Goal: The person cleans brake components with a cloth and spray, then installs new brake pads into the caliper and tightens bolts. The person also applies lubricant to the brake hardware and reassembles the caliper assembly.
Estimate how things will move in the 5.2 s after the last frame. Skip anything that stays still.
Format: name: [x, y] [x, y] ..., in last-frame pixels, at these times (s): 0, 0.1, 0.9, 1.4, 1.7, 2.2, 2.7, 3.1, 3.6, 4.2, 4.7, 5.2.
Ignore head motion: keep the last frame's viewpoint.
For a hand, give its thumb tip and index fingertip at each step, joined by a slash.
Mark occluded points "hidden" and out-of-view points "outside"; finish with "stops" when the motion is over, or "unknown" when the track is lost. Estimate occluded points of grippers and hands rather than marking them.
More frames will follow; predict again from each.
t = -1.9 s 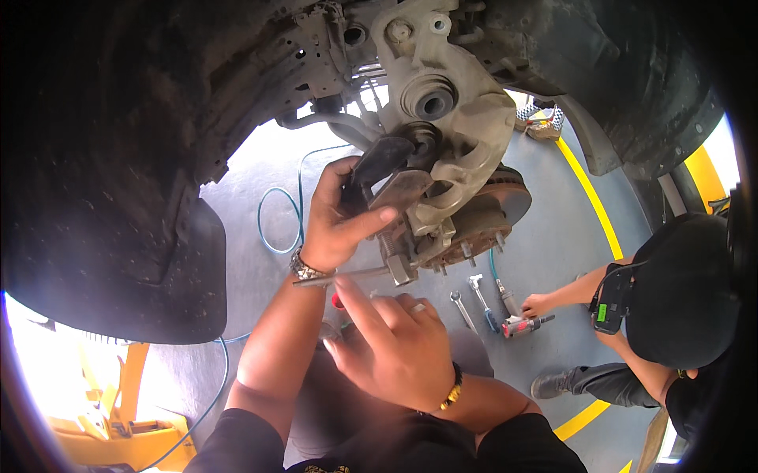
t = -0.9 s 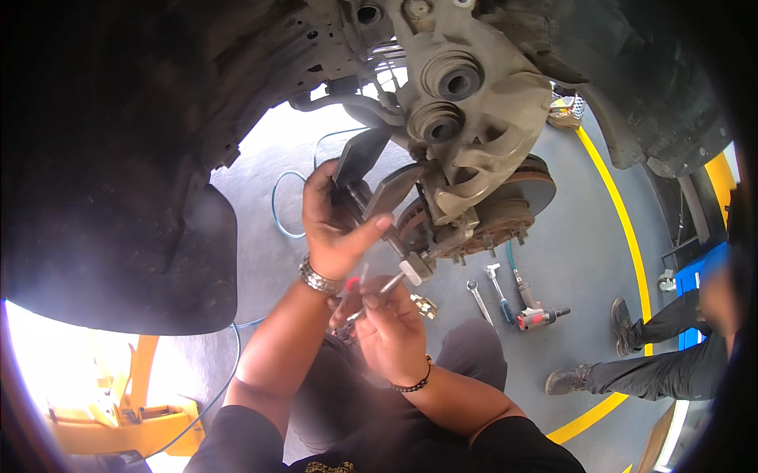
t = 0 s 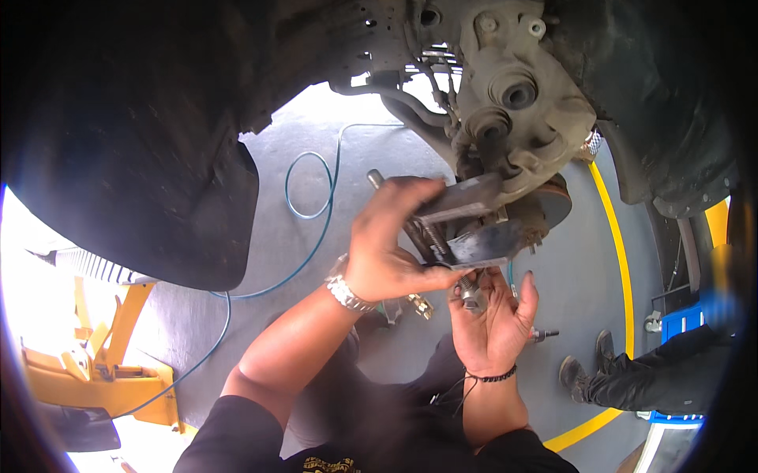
metal brake piston spreader tool: [456, 234] [473, 256] [461, 229] [430, 255] [454, 292] [448, 258] [434, 308] [432, 201] [455, 180] [459, 151] [457, 143] [472, 136]
left hand: [461, 271]/[439, 189] [468, 292]/[464, 216] [472, 257]/[448, 172] [331, 245]/[424, 162] [371, 251]/[452, 249] [461, 192]/[452, 226] [415, 344]/[437, 261] [354, 155]/[416, 162] [419, 142]/[448, 158] [437, 162]/[431, 133] [451, 184]/[381, 98] [482, 160]/[438, 102]
right hand: [533, 276]/[489, 249] [519, 270]/[494, 252] [489, 283]/[507, 285] [557, 247]/[537, 249] [573, 263]/[554, 261] [448, 333]/[458, 322] [595, 338]/[537, 335] [413, 337]/[444, 284] [385, 316]/[411, 239] [374, 256]/[407, 204] [461, 254]/[463, 203] [600, 252]/[525, 186]

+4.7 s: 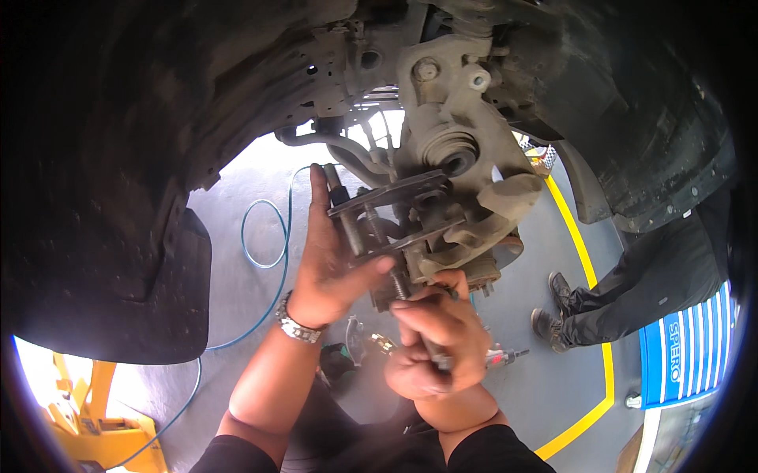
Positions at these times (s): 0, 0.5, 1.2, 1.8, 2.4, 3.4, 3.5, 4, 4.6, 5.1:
metal brake piston spreader tool: [393, 227] [407, 225] [432, 225] [423, 227] [426, 225] stops
left hand: [391, 263]/[319, 168] [422, 237]/[375, 174] [431, 206]/[384, 166] [431, 233]/[381, 157] [423, 254]/[397, 164] [422, 247]/[385, 169] [421, 247]/[387, 165] [435, 246]/[397, 166] [418, 244]/[414, 181] [435, 243]/[426, 175]
right hand: [396, 355]/[397, 302] [534, 357]/[460, 287] [504, 297]/[540, 271] [400, 308]/[379, 327] [451, 307]/[498, 258] [452, 287]/[453, 257] [467, 288]/[451, 254] [424, 291]/[424, 284] [436, 298]/[420, 289] [384, 336]/[377, 312]

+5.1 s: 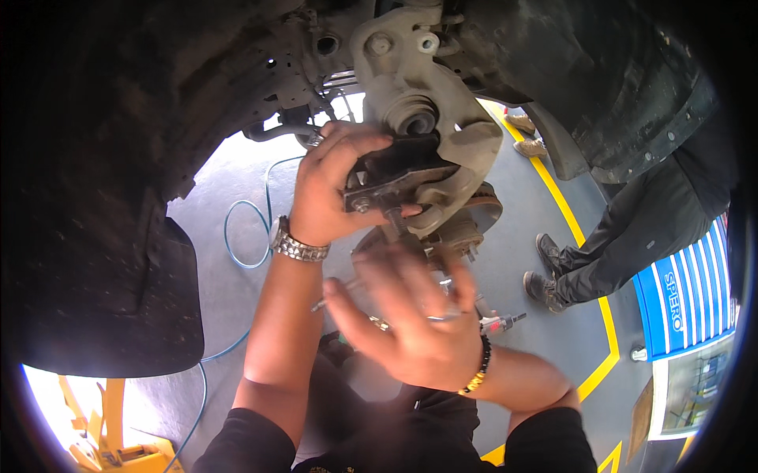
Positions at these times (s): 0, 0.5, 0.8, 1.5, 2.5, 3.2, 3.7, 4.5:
metal brake piston spreader tool: [394, 189] [357, 197] [398, 194] [392, 192] [395, 187] [393, 192] [395, 197] [393, 187]
right hand: [364, 307]/[351, 281] [390, 209]/[379, 192] [456, 237]/[494, 173] [404, 273]/[404, 253] [319, 296]/[326, 265] [481, 246]/[494, 181] [411, 253]/[444, 239] [393, 264]/[395, 224]

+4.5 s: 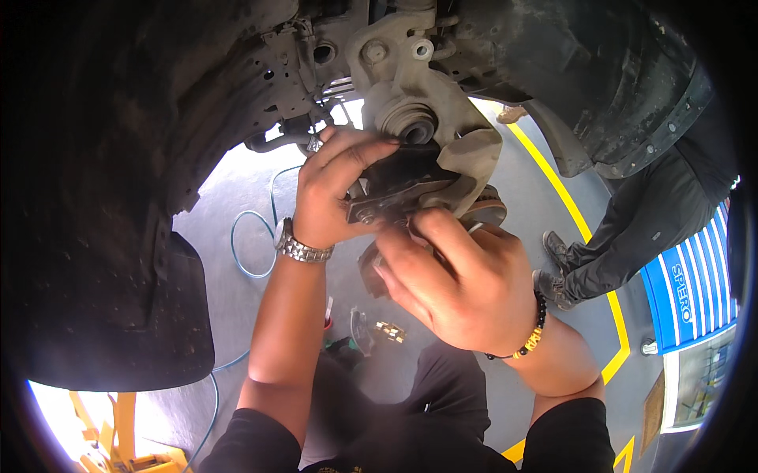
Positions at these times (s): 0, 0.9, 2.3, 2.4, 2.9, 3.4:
left hand: [409, 216]/[391, 145] [418, 228]/[399, 147] [413, 227]/[379, 136] stops
right hand: [403, 272]/[404, 233] [374, 316]/[360, 277] [437, 260]/[462, 240] [445, 250]/[470, 241] [398, 252]/[429, 237] [405, 239]/[435, 228]

